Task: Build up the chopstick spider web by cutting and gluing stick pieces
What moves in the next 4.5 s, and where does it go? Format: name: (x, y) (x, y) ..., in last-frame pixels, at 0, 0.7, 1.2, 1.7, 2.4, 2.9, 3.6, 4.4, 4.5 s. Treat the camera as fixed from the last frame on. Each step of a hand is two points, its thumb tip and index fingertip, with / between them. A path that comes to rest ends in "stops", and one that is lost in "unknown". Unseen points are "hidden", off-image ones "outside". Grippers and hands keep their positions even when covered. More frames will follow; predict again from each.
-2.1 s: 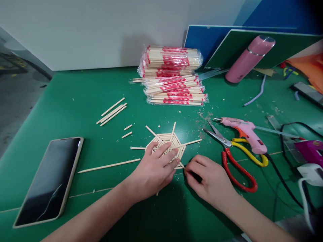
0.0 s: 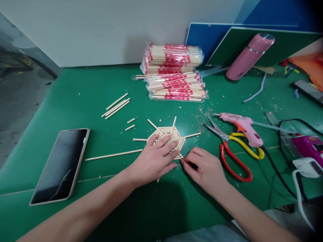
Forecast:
left hand: (177, 165)/(179, 154) (166, 163)/(181, 153) (170, 161)/(180, 155) (171, 163)/(179, 155) (170, 163)/(179, 155) (171, 162)/(179, 155) stops
right hand: (185, 159)/(187, 166) (184, 160)/(187, 165) (184, 159)/(186, 166) (183, 160)/(185, 166) (183, 160)/(185, 165) (188, 163)/(185, 163) (187, 163)/(183, 161) (180, 164)/(173, 161) (179, 164)/(172, 160)

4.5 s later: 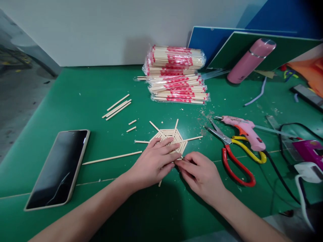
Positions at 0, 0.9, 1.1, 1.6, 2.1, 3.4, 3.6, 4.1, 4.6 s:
left hand: (173, 164)/(182, 157) (167, 164)/(181, 150) (167, 164)/(181, 151) (167, 164)/(181, 151) (169, 166)/(183, 157) stops
right hand: (182, 168)/(174, 164) (179, 164)/(174, 157) (178, 164)/(173, 157) (178, 163)/(173, 157) (189, 163)/(185, 159) (189, 163)/(183, 162) (189, 164)/(184, 163) (189, 164)/(183, 163) (190, 163)/(187, 160)

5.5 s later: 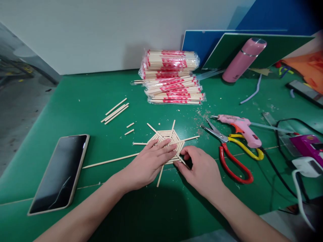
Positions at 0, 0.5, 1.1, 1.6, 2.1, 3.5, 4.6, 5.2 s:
left hand: (163, 161)/(178, 154) (163, 162)/(179, 154) (164, 163)/(180, 153) (164, 162)/(180, 154) (155, 157)/(168, 149) (161, 169)/(175, 157) (164, 176)/(159, 178) (160, 170)/(157, 176)
right hand: (178, 162)/(182, 157) (178, 163)/(181, 158) (175, 162)/(179, 157) (174, 163)/(179, 157) (178, 166)/(180, 157) (185, 163)/(179, 162) (184, 165)/(187, 167) (183, 168)/(185, 169)

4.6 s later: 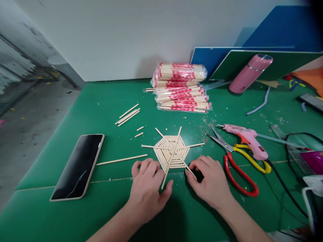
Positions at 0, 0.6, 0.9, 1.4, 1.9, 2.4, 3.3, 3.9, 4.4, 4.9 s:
long wooden chopstick: (122, 159) (122, 159) (122, 159) (123, 160) (123, 161) (157, 178) (158, 173) (158, 171) (158, 171) (161, 182)
left hand: (169, 178)/(164, 179) (165, 173)/(162, 178) (163, 176)/(162, 179) (128, 163)/(132, 157) (128, 167)/(133, 161) (165, 180)/(170, 176) (158, 174)/(159, 173) (159, 172)/(159, 174) (160, 172)/(162, 173) (161, 176)/(159, 177)
right hand: (189, 170)/(191, 172) (187, 172)/(190, 174) (189, 172)/(192, 172) (213, 161)/(213, 157) (226, 158)/(227, 154) (184, 178)/(177, 171) (192, 175)/(187, 169) (191, 175)/(186, 169) (190, 175)/(186, 169) (191, 171)/(188, 164)

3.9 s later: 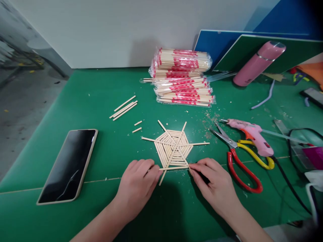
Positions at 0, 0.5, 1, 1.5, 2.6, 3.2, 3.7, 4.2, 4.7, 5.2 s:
long wooden chopstick: (158, 169) (158, 169) (161, 180) (170, 177) (170, 177) (166, 175) (159, 171) (160, 166) stops
left hand: (160, 171)/(160, 172) (161, 170)/(163, 171) (162, 175)/(160, 176) (169, 169)/(178, 160) (170, 170)/(177, 160) (171, 172)/(171, 157) (165, 172)/(161, 171) (166, 168)/(159, 173) (160, 169)/(164, 170) (164, 170)/(165, 169)
right hand: (194, 173)/(188, 167) (193, 173)/(188, 167) (194, 169)/(191, 161) (187, 166)/(182, 161) (187, 166)/(182, 161) (192, 167)/(190, 158) (192, 175)/(186, 166) (193, 172)/(188, 165) stops

